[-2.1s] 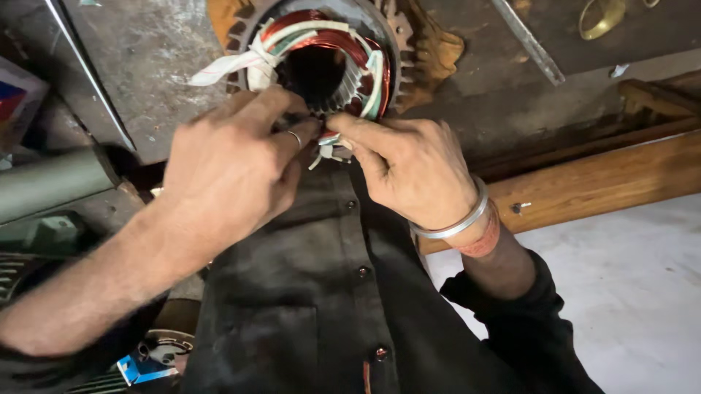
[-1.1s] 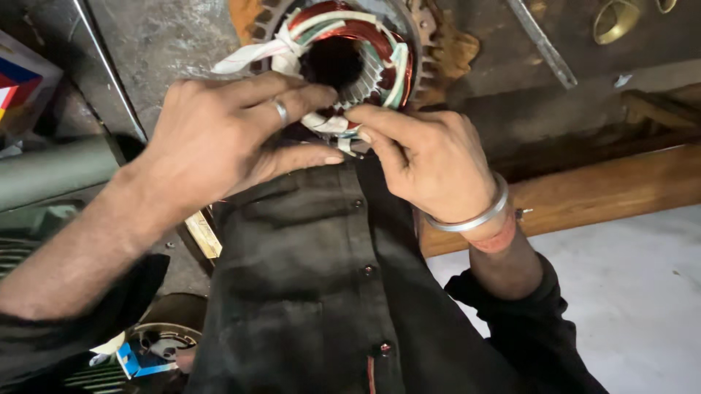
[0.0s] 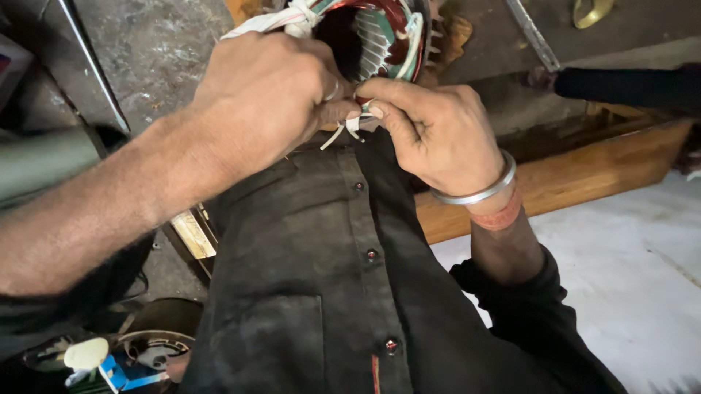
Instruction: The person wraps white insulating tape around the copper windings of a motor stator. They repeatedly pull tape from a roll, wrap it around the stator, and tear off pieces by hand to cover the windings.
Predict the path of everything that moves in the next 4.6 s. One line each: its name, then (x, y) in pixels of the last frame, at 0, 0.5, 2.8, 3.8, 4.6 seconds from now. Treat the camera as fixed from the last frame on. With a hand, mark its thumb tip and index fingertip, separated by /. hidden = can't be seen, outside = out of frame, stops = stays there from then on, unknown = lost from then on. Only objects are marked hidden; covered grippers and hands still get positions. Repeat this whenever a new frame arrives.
white cloth tape strip: (354, 123) (353, 128) (374, 197) (376, 236) (367, 247)
left hand: (356, 121)/(338, 97) (355, 116)/(327, 95) (400, 104)/(390, 66) (362, 152)/(350, 152) (358, 193)/(357, 190)
right hand: (379, 106)/(367, 89) (375, 136)/(392, 126) (372, 241)/(378, 236) (386, 299)/(379, 272) (366, 296)/(368, 297)

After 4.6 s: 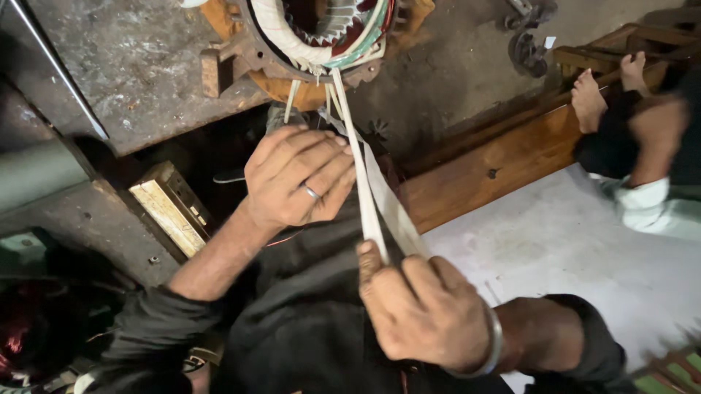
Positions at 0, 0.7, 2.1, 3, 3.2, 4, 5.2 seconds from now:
white cloth tape strip: (367, 208) (393, 231) (362, 131) (358, 136) (413, 162) (475, 156) (381, 193)
left hand: (349, 158)/(346, 151) (358, 187)/(376, 169) (336, 112)/(352, 77) (338, 121)/(357, 94) (348, 117)/(362, 95) (381, 212)/(379, 196) (317, 234)/(310, 215)
right hand: (375, 257)/(377, 257) (403, 269)/(403, 259) (394, 127)/(376, 114) (378, 135)/(373, 114) (507, 195)/(497, 154) outside (562, 130)/(561, 146)

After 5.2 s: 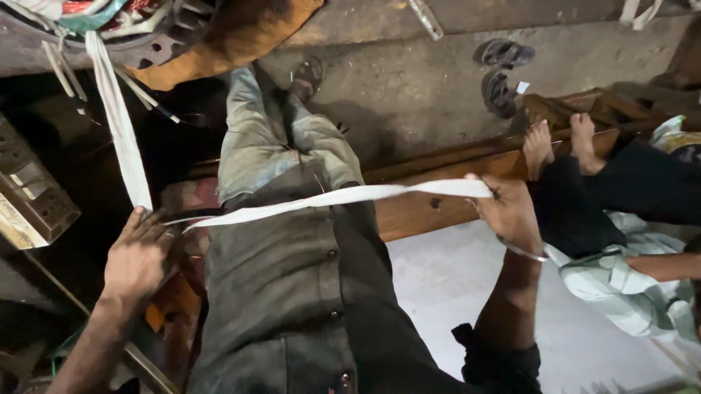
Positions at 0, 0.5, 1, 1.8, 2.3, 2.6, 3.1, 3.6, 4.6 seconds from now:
white cloth tape strip: (263, 210) (242, 227) (236, 238) (231, 237) (245, 251) (253, 219) (250, 175) (229, 168) (134, 167)
left hand: (186, 241)/(183, 218) (182, 277)/(186, 242) (181, 306)/(190, 283) (223, 288)/(220, 271) (240, 286)/(243, 278) (262, 268)/(266, 252) (303, 211)/(291, 215) (298, 205)/(294, 203) (263, 199)/(260, 185)
right hand: (469, 183)/(468, 199) (398, 186)/(401, 180) (375, 184)/(377, 165) (266, 301)/(241, 259) (284, 316)/(261, 287) (292, 292)/(276, 269) (357, 142)/(360, 134) outside (305, 106)/(294, 93)

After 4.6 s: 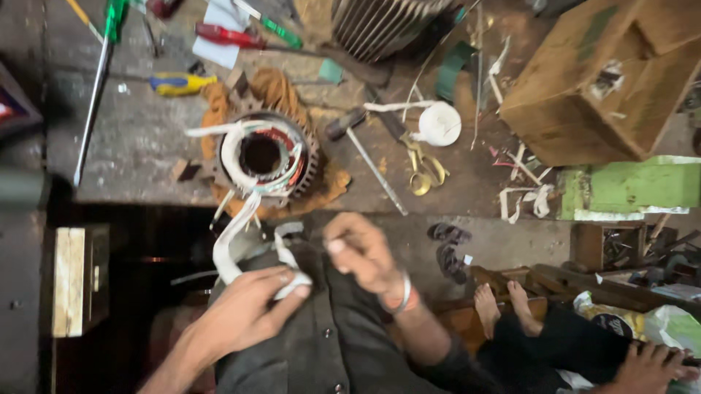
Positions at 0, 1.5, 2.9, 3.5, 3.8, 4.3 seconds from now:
white cloth tape strip: (228, 268) (310, 273) (227, 215) (224, 207) (221, 204) (221, 201)
thin copper wire piece: (323, 239) (341, 246) (258, 199) (251, 192) stops
left hand: (301, 298)/(297, 291) (332, 287)/(330, 247) (207, 197)/(219, 170) (209, 193)/(216, 168) (204, 191)/(211, 166) (205, 184)/(212, 161)
right hand: (335, 245)/(330, 238) (356, 247)/(355, 240) (292, 202)/(284, 189) (278, 197)/(269, 187) (265, 203)/(258, 193) (260, 200)/(254, 191)

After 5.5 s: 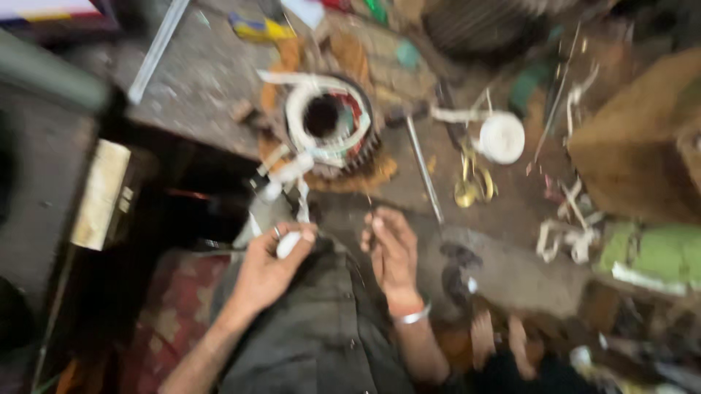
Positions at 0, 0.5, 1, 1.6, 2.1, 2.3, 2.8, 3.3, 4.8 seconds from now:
white cloth tape strip: (285, 241) (295, 228) (291, 210) (361, 284) (357, 296) (345, 296) (276, 231) (280, 197) (366, 251)
thin copper wire piece: (370, 204) (348, 272) (383, 228) (428, 272) (420, 272) (415, 269) (391, 239) (353, 236) (382, 228)
left hand: (309, 237)/(311, 231) (322, 225)/(330, 218) (368, 224)/(370, 220) (419, 283)/(416, 273) (411, 285)/(404, 279) (409, 284)/(403, 278) (364, 239)/(368, 242) (349, 242)/(341, 254) (363, 227)/(367, 227)
right hand: (380, 222)/(379, 212) (390, 234)/(397, 210) (402, 234)/(395, 226) (443, 272)/(442, 269) (434, 265)/(431, 262) (430, 257)/(428, 252) (413, 236)/(410, 235) (344, 270)/(361, 234) (398, 246)/(397, 245)

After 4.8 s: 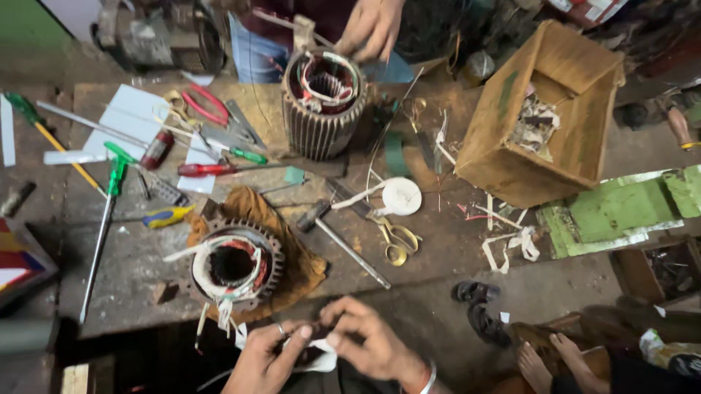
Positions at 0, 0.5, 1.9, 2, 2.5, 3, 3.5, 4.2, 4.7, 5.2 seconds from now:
white cloth tape strip: (318, 356) (236, 346) (266, 372) (263, 372) outside (122, 354) (174, 349) (217, 352) (216, 342) (201, 338)
thin copper wire piece: (318, 328) (309, 330) (320, 309) (322, 310) (320, 387) (222, 360) (290, 357) (285, 319) (282, 297) hidden
left hand: (304, 336)/(312, 332) (297, 333)/(303, 341) (301, 310)/(319, 294) (309, 311)/(326, 297) (298, 390)/outside (200, 359)/(203, 361) (238, 371)/(232, 363) (241, 372)/(261, 355) (251, 334)/(262, 327) (225, 348)/(240, 337)
right hand: (330, 341)/(332, 339) (315, 330)/(308, 314) outside outside/(365, 391) (345, 392)/(338, 381) (360, 277)/(371, 266) (369, 265)/(374, 285) (315, 325)/(322, 319) (292, 306)/(298, 282) (270, 279)/(258, 270)

